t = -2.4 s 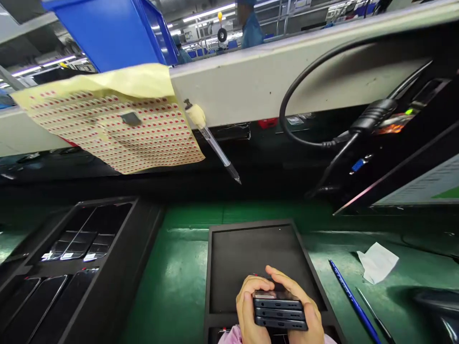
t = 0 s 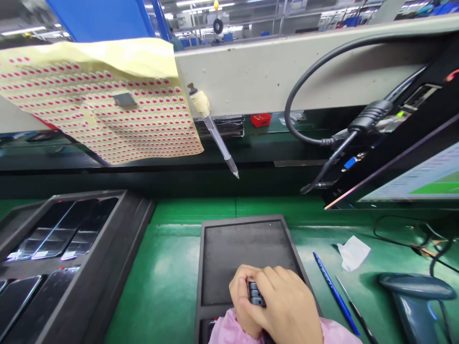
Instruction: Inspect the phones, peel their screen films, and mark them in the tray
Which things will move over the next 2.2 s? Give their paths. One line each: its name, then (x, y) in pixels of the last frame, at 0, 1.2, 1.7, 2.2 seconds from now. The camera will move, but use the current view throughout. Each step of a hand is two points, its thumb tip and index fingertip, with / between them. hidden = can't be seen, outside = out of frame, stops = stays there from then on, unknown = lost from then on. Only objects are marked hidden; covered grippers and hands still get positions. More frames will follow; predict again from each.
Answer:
smartphone with purple and red circle wallpaper: (254, 287) (292, 322) hidden hidden
left hand: (242, 275)/(261, 282) (277, 311)/(318, 327) unknown

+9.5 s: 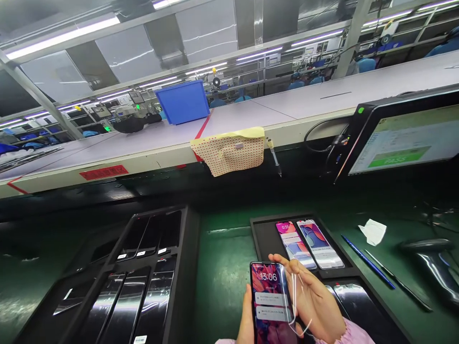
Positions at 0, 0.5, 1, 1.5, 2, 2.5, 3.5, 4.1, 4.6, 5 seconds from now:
smartphone with red patterned wallpaper: (271, 304) (284, 289) (274, 246) stops
blue pen: (368, 262) (368, 262) (368, 262) (365, 245) (381, 268) (370, 270) (339, 270) (329, 277) (313, 271) (340, 275)
left hand: (250, 281)/(291, 304) (268, 258)/(296, 275) (269, 230)/(266, 232) (262, 270)/(250, 263) (253, 290)/(245, 277) (253, 292)/(246, 277) stops
right hand: (299, 265)/(295, 275) (407, 302)/(373, 282) (453, 298)/(437, 286) (368, 251)/(356, 243) (350, 252)/(344, 262) (341, 255)/(355, 271) (314, 257)/(328, 270) (299, 263)/(308, 272) (289, 262)/(302, 273) (309, 261)/(316, 278)

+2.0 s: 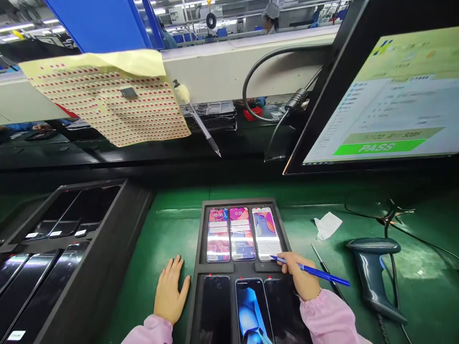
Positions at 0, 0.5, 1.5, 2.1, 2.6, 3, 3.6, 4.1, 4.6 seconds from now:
blue pen: (312, 270) (302, 269) (272, 266) (258, 273) (246, 265) (267, 275) outside outside outside
right hand: (285, 252)/(279, 260) (278, 252)/(287, 269) (250, 251)/(260, 266) (231, 258)/(238, 267) (224, 254)/(233, 267) (240, 258)/(243, 275) unknown

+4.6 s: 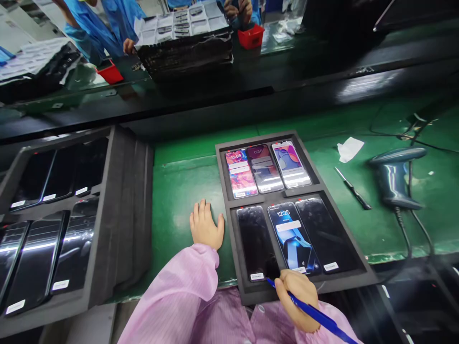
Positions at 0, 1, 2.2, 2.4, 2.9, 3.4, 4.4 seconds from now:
blue pen: (313, 312) (313, 310) (397, 311) (386, 298) (373, 293) (421, 297) (436, 285)
right hand: (280, 277)/(290, 303) (278, 274)/(288, 298) (340, 266)/(354, 281) (327, 266)/(346, 292) (324, 263)/(341, 287) (354, 256)/(372, 272) (386, 254)/(399, 278)

